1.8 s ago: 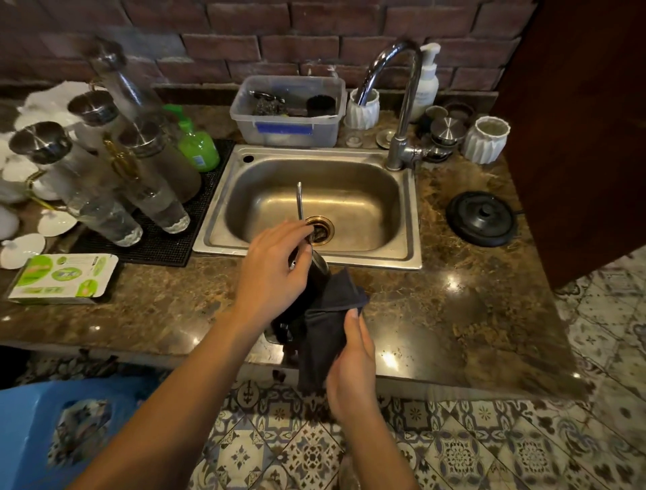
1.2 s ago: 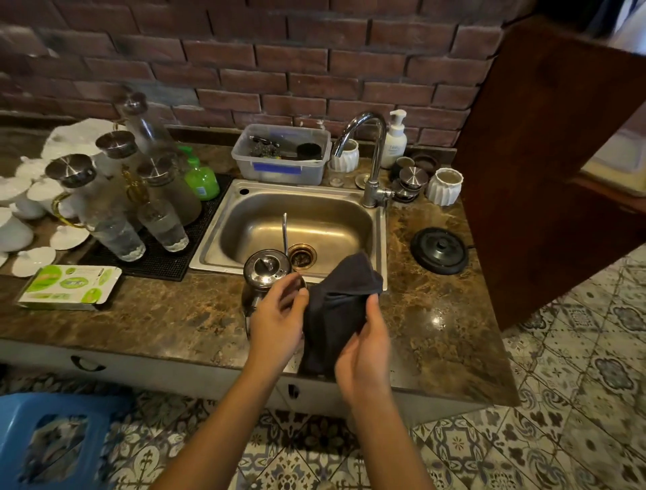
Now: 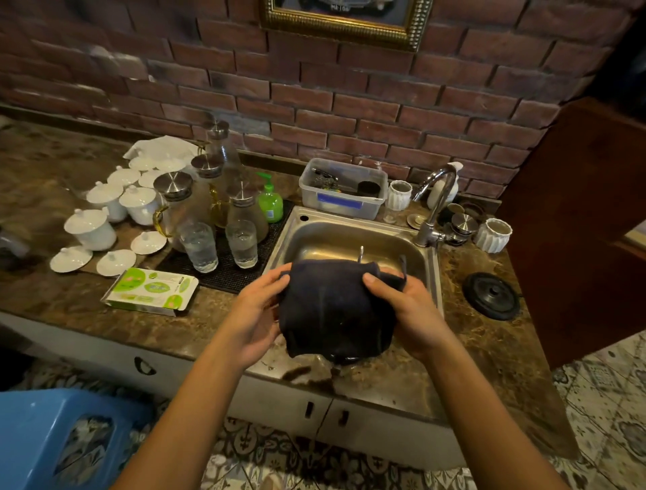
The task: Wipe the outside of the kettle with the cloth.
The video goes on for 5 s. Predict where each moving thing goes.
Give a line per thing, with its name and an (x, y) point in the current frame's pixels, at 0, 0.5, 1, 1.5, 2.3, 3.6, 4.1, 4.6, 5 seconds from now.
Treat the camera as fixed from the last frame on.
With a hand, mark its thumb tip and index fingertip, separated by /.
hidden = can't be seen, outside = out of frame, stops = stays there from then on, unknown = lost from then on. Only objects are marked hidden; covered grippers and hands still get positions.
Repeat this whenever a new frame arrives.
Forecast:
black gooseneck kettle: (341, 321) (341, 321) (341, 321) (341, 321) (349, 310) stops
dark blue cloth: (333, 308) (259, 286) (274, 262) (309, 286) (328, 310) (327, 311) (332, 295) (328, 314) (333, 295)
left hand: (288, 278)/(300, 268) (223, 255)/(254, 262) (260, 274)/(268, 268) (310, 302)/(311, 290) (330, 306)/(329, 286) (323, 300)/(332, 288) (342, 290)/(347, 281) (337, 319)/(324, 300) (340, 291)/(344, 289)
right hand: (367, 278)/(355, 273) (281, 250)/(277, 253) (288, 254)/(287, 254) (316, 272)/(310, 272) (334, 267)/(334, 281) (348, 326)/(332, 346) (349, 329)/(334, 344) (343, 326)/(336, 343) (348, 326)/(336, 345)

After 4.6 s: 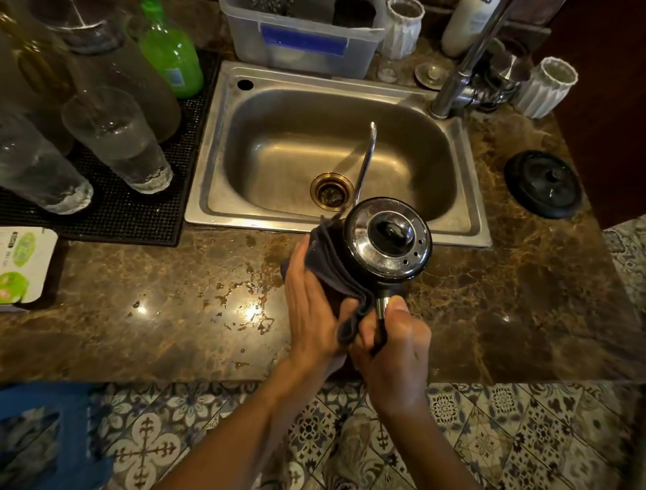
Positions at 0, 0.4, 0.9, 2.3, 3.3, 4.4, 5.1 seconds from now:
black gooseneck kettle: (373, 259) (373, 260) (375, 259) (376, 258) (370, 262) (349, 273) (349, 273)
dark blue cloth: (331, 271) (331, 228) (336, 268) (341, 277) (340, 229) (303, 333) (637, 434)
left hand: (355, 286)/(315, 240) (344, 220)/(349, 213) (334, 259)/(327, 228) (316, 246)/(327, 225) (356, 188)/(367, 215) (299, 292)/(292, 322) unknown
right hand: (373, 304)/(370, 346) (383, 300)/(370, 350) (373, 309)/(361, 347) (382, 313)/(361, 345) (387, 303)/(379, 351) (408, 317)/(437, 294) unknown

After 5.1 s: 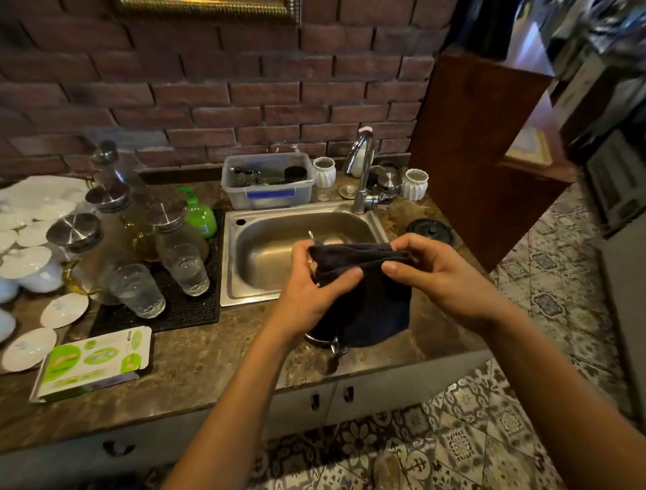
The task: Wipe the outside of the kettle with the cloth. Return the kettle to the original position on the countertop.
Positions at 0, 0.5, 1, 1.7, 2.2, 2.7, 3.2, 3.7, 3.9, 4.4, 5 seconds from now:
black gooseneck kettle: (323, 333) (323, 333) (323, 333) (323, 333) (323, 333) (323, 333) (327, 306) (329, 306) (331, 304) (360, 295) (429, 246)
dark blue cloth: (363, 291) (442, 274) (446, 273) (441, 306) (441, 300) (441, 305) stops
left hand: (358, 273)/(331, 248) (426, 279)/(419, 270) (437, 269)/(435, 259) (437, 325)/(434, 310) (434, 325)/(429, 319) (356, 289)/(357, 286) (295, 302)/(294, 295) (298, 304)/(303, 296) (300, 304)/(305, 297) (332, 295)/(337, 286) (419, 246)/(414, 239)
right hand: (386, 265)/(382, 262) (465, 255)/(455, 249) (469, 260)/(464, 257) (486, 323)/(472, 321) (452, 314)/(443, 311) (366, 298)/(356, 301) (344, 294)/(329, 316) (339, 301)/(331, 326) (341, 297)/(337, 329) (380, 284)/(378, 317) (460, 232)/(463, 258)

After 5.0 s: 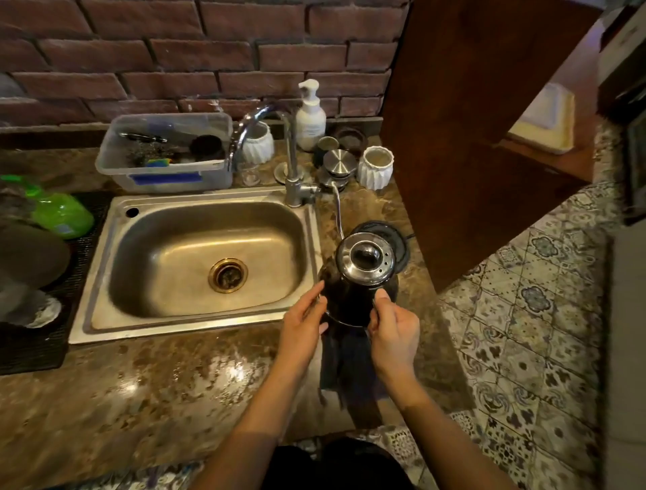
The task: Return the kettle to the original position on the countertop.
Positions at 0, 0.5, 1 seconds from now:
black gooseneck kettle: (359, 278) (392, 233) (391, 226)
left hand: (323, 298)/(325, 281) (371, 251)/(369, 232) (372, 241)/(368, 222)
right hand: (377, 292)/(376, 333) (419, 234)/(410, 264) (416, 223)/(409, 255)

